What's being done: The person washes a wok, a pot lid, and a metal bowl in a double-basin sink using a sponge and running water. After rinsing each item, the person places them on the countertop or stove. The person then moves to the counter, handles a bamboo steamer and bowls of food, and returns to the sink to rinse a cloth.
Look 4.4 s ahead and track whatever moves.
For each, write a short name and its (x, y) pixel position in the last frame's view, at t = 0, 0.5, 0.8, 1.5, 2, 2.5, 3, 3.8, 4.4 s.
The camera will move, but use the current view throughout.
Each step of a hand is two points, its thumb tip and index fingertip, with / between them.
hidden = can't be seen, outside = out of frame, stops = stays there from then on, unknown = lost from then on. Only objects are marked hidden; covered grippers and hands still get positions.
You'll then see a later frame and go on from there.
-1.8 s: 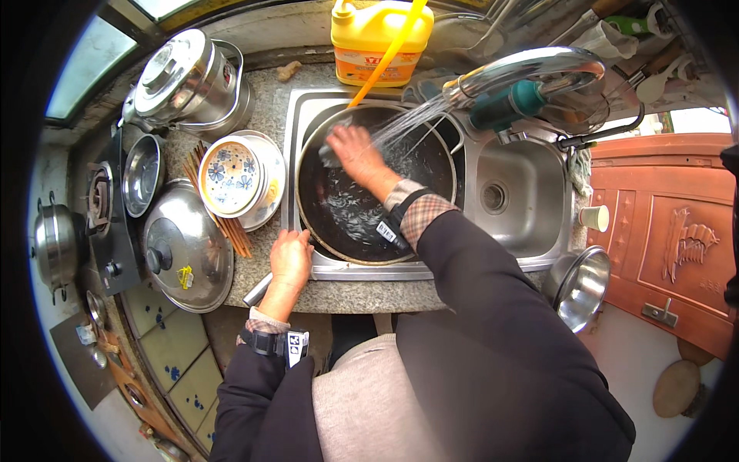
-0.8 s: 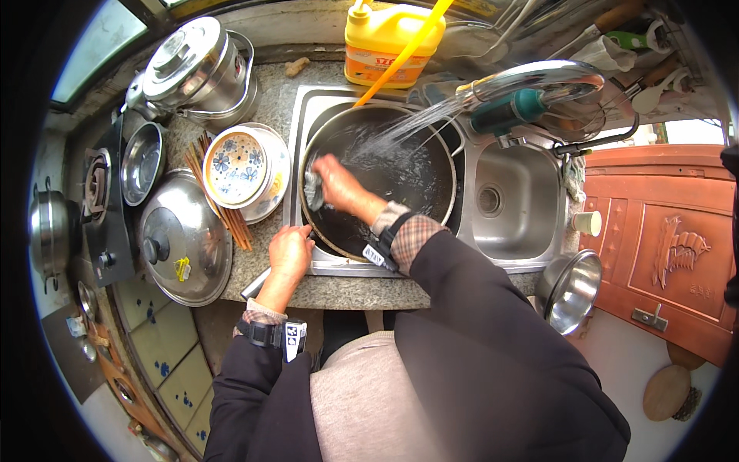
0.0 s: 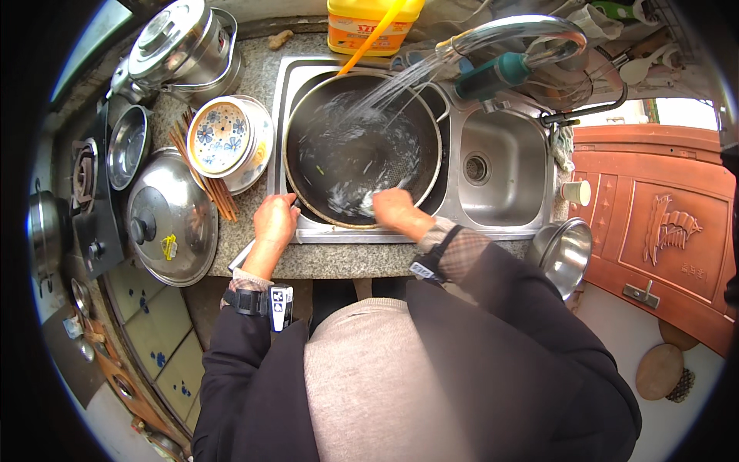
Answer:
black wok with metal handle: (362, 150) (362, 150) (362, 148) (363, 150) (355, 148) (353, 150) (341, 141) (319, 137) (359, 155)
gray dishcloth: (368, 203) (343, 145) (298, 172) (409, 120) (334, 193) (320, 105) (406, 160) (455, 110) (373, 133)
right hand: (381, 212)/(383, 210) (348, 151)/(351, 137) (297, 181)/(303, 174) (412, 145)/(413, 141) (343, 209)/(337, 202) (322, 115)/(325, 99) (410, 163)/(409, 159) (460, 114)/(469, 116) (386, 145)/(379, 134)

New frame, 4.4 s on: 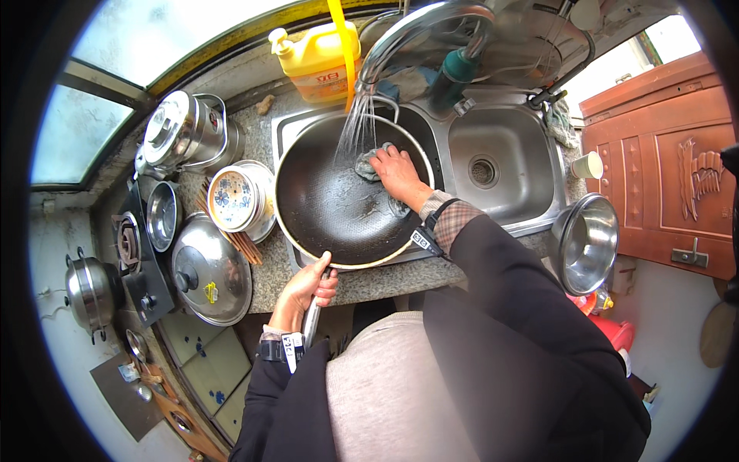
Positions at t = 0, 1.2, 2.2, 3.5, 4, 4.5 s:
gray dishcloth: (368, 165) (368, 236) (345, 269) (308, 231) (381, 132) (324, 183)
left hand: (328, 250)/(330, 275) (343, 258)/(329, 269) (339, 268)/(329, 271) stops
right hand: (383, 173)/(374, 164) (376, 235)/(377, 230) (345, 263)/(352, 261) (320, 232)/(304, 223) (382, 123)/(387, 117) (340, 176)/(329, 170)

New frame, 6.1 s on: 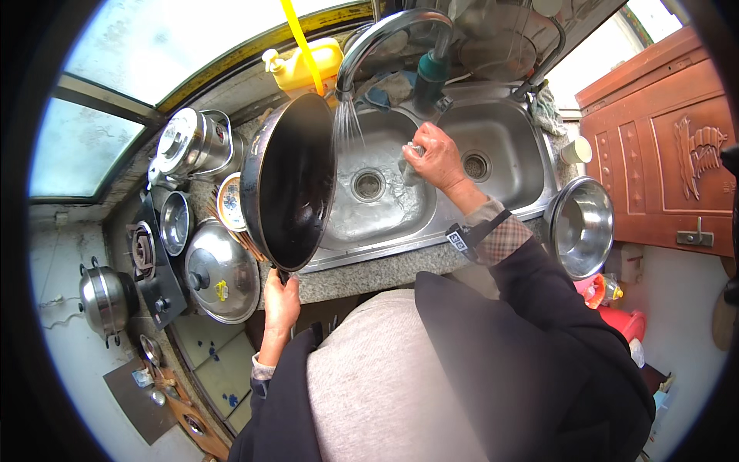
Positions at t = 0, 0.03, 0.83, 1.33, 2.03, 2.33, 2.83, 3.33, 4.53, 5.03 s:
black wok with metal handle: (290, 181) (290, 181) (360, 189) (384, 203) (329, 196) (302, 193) (263, 184) (263, 188) (111, 262) (118, 259)
gray dishcloth: (410, 163) (407, 161) (375, 156) (318, 199) (371, 241) (420, 193) (428, 187) (438, 186) (452, 209) (436, 201)
left hand: (292, 277)/(290, 271) (292, 277)/(290, 271) (341, 267)/(330, 275) (358, 286)/(347, 287) (325, 286)/(319, 284) (302, 290)/(295, 278) (273, 302)/(262, 292) (281, 321)/(266, 314) (136, 285)/(138, 295) (137, 283)/(142, 288)
right hand: (407, 149)/(419, 148) (404, 145)/(416, 144) (379, 127)/(372, 110) (331, 207)/(322, 192) (382, 239)/(369, 243) (421, 194)/(414, 192) (432, 188)/(423, 184) (440, 178)/(436, 173) (466, 200)/(464, 190) (446, 196)/(445, 189)

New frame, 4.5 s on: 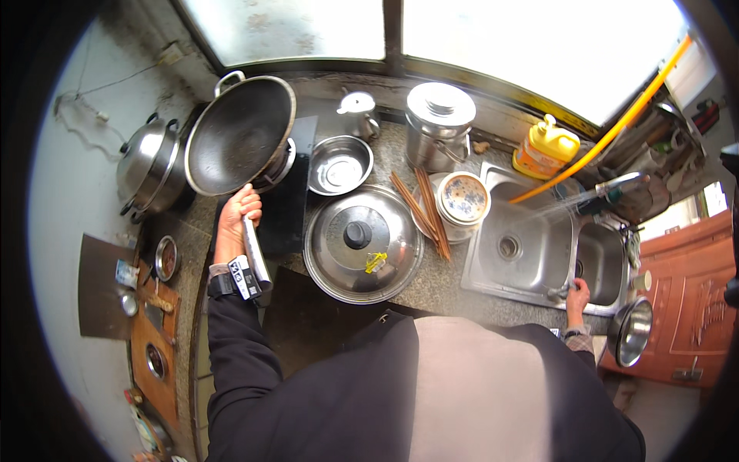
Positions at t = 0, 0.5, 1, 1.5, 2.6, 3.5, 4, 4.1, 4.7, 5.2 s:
gray dishcloth: (561, 291) (561, 279) (552, 273) (560, 287) (530, 227) (527, 254) (545, 246) (549, 242) (528, 224) (516, 228)
small stainless steel bowl: (339, 165) (339, 165) (338, 166) (336, 160) (543, 246) (531, 239) (529, 245) stops
left hand: (248, 184)/(244, 195) (240, 183)/(243, 193) (320, 171)/(317, 177) (323, 187)/(324, 184) (529, 262)/(528, 256) (520, 255)/(512, 239) (514, 222)/(495, 213) (516, 226)/(507, 219) (516, 229)/(515, 240) (507, 225)/(512, 230)
right hand: (574, 288)/(575, 280) (570, 278)/(572, 273) (561, 269)/(563, 266) (568, 282)/(571, 279) (537, 233)/(536, 226) (532, 250)/(529, 245) (541, 252)/(539, 247) (546, 248)/(545, 246) (533, 222)/(529, 217) (525, 240)/(525, 225)

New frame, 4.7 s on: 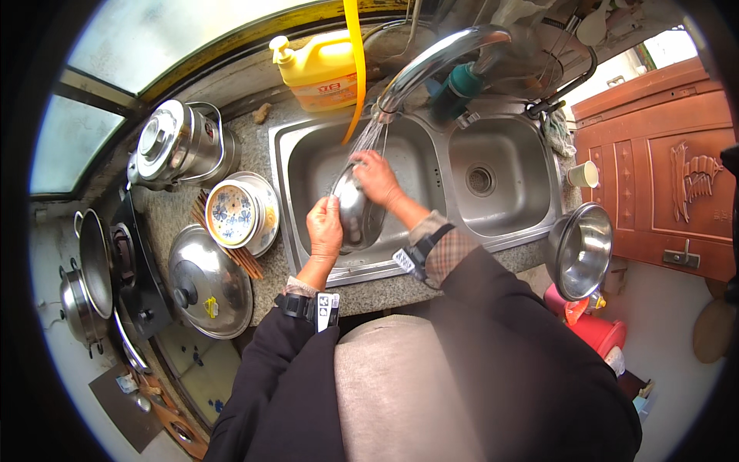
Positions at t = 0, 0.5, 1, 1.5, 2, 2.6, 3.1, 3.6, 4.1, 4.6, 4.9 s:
gray dishcloth: (359, 171) (337, 190) (363, 200) (385, 208) (402, 215) (402, 215) (402, 215) (402, 215) (397, 219) (427, 183) (447, 159)
small stainless steel bowl: (357, 208) (366, 204) (370, 187) (378, 180) (579, 206) (583, 244) (586, 252) stops
large metal pot lid with black knob: (210, 282) (210, 282) (210, 282) (210, 282) (210, 282) (210, 282) (213, 281) (220, 317) (201, 294) (354, 238) (371, 199)
left hand: (332, 195)/(340, 207) (326, 190)/(338, 192) (373, 212)/(368, 211) (328, 219)/(328, 216) (296, 244)/(296, 231) (268, 278)/(267, 277) (196, 287)/(182, 277) (195, 329)/(188, 322) (177, 365)/(165, 358) (352, 228)/(352, 214) (366, 194)/(362, 185)
right hand: (360, 169)/(355, 164) (350, 203)/(345, 182) (401, 176)/(393, 187) (413, 183)/(408, 160) (589, 246)/(608, 235) (587, 266)/(587, 270) (538, 184)/(534, 175) (406, 206)/(398, 204) (406, 213)/(392, 205) (417, 223)/(408, 214) (438, 150)/(431, 151)

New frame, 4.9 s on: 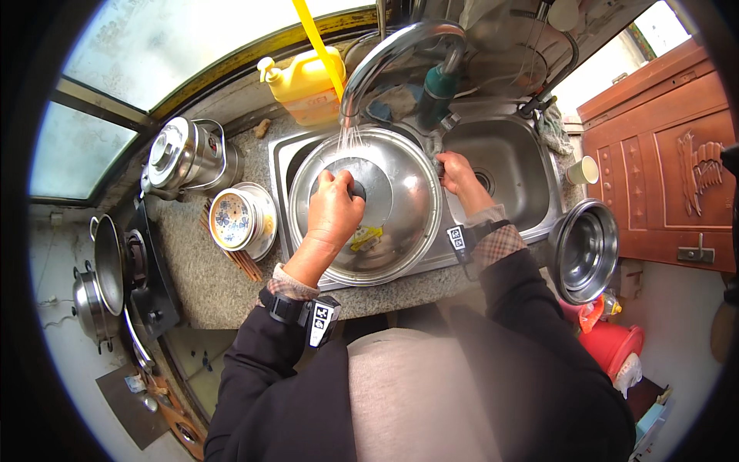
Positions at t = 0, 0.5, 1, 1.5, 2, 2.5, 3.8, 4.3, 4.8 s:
gray dishcloth: (439, 164) (381, 126) (368, 128) (357, 157) (375, 141) (366, 172) (382, 150) (374, 159) (373, 143)
large metal pot lid with black knob: (365, 206) (337, 195) (354, 209) (361, 210) (360, 209) (360, 210) (354, 209) stops
left hand: (352, 199)/(348, 190) (321, 169)/(304, 155) (321, 174)/(321, 191) (318, 184)/(328, 200) (311, 195)/(323, 214) (314, 178)/(324, 197) (306, 194)/(317, 215) (311, 186)/(322, 206) (299, 192)/(313, 207)
right hand: (429, 156)/(424, 157) (375, 129)/(382, 132) (364, 141)/(370, 137) (352, 165)/(357, 155) (365, 152)/(368, 149) (362, 160)/(368, 138) (380, 153)/(375, 146) (374, 159)/(371, 153) (360, 158)/(367, 150)

